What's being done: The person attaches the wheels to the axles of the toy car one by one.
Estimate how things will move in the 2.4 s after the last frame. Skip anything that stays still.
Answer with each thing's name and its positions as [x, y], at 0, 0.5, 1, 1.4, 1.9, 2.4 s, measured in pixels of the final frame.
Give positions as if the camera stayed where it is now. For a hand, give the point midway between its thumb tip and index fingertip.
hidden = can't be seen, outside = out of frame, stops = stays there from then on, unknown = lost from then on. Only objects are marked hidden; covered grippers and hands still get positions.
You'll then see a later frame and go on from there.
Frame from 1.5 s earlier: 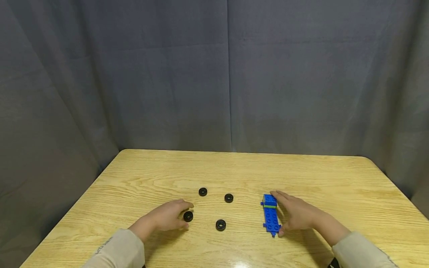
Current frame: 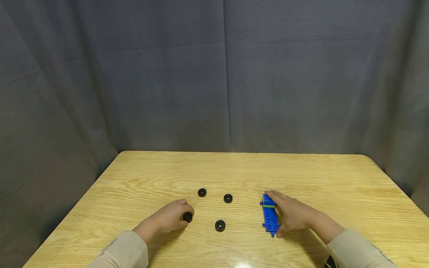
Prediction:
blue toy car body: [270, 214] [271, 214] [272, 211] [270, 207] [267, 204] [266, 202]
black toy wheel: [187, 217] [187, 218] [189, 214] [193, 210] [199, 207] [206, 206]
left hand: [194, 215] [193, 215] [195, 210] [198, 207] [204, 204] [210, 204]
right hand: [267, 208] [267, 207] [268, 205] [268, 201] [266, 196] [265, 196]

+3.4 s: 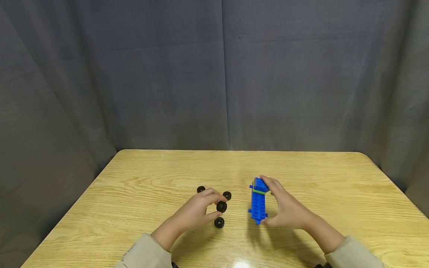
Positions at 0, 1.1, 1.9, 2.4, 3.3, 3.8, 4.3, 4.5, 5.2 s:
black toy wheel: [221, 206] [233, 209] [238, 210] [238, 211] [239, 211] [240, 212] [240, 210] [240, 212] [240, 215]
left hand: [225, 203] [235, 206] [239, 208] [241, 208] [241, 207] [241, 208] [242, 206] [241, 208] [242, 211]
right hand: [259, 194] [254, 194] [252, 195] [252, 195] [251, 196] [252, 197] [252, 196] [252, 197] [252, 200]

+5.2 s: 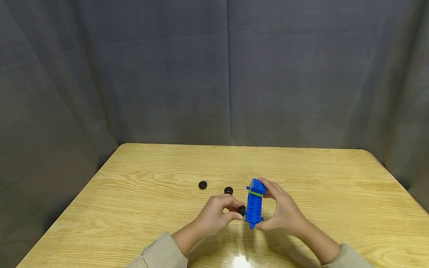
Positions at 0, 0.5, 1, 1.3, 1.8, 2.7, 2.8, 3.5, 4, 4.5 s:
black toy wheel: [242, 211] [241, 208] [244, 204] [244, 207] [242, 206] [246, 212] [246, 212] [250, 212] stops
left hand: [244, 207] [244, 204] [246, 202] [246, 203] [245, 201] [233, 207] [232, 208] [225, 210] stops

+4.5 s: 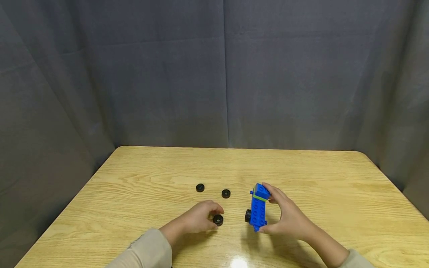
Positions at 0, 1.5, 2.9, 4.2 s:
blue toy car body: [259, 207] [259, 207] [256, 209] [252, 214]
black toy wheel: [248, 216] [248, 217] [246, 219] [241, 223]
black toy wheel: [218, 220] [219, 220] [237, 200] [238, 196]
left hand: [222, 216] [222, 217] [239, 197] [239, 193]

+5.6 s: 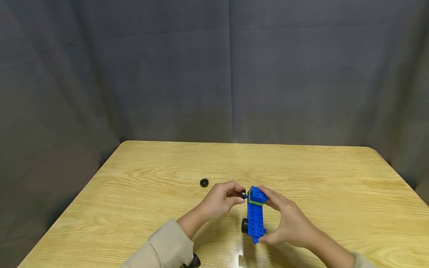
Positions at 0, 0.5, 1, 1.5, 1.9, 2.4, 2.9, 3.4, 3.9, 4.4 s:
blue toy car body: [255, 214] [255, 215] [255, 213] [254, 212] [252, 213] [250, 209] [250, 209] [249, 207] [249, 206] [249, 204]
black toy wheel: [245, 226] [243, 228] [244, 225] [244, 226] [243, 227] [244, 224] [244, 225] [244, 224] [246, 223] [253, 221]
black toy wheel: [243, 194] [245, 197] [245, 195] [243, 198] [240, 200] [237, 198] [238, 199] stops
left hand: [245, 192] [245, 196] [245, 193] [244, 189] [243, 186] [241, 184] [242, 183] [242, 182] [241, 182] [237, 185]
right hand: [255, 206] [254, 208] [255, 205] [256, 204] [255, 206] [254, 206] [253, 215] [254, 212] [254, 208] [258, 204]

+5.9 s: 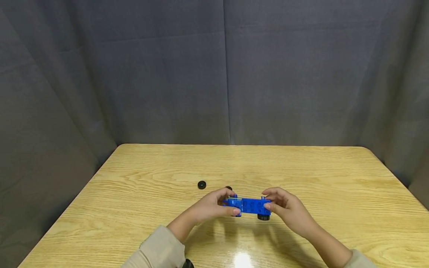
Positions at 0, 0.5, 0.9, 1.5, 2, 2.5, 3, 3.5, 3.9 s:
blue toy car body: [248, 206] [249, 207] [249, 208] [251, 206] [251, 201] [254, 199] [256, 201] [257, 198] [258, 198]
black toy wheel: [263, 217] [265, 216] [267, 215] [269, 210] [267, 203] [271, 195] [271, 193] [271, 188] [271, 187]
black toy wheel: hidden hidden hidden hidden [249, 215] [254, 213] [259, 217] [261, 214] [263, 214]
left hand: [238, 199] [239, 199] [240, 206] [242, 205] [241, 200] [244, 200] [248, 207] [249, 203] [251, 204]
right hand: [260, 195] [261, 194] [262, 194] [263, 191] [263, 191] [261, 190] [262, 186] stops

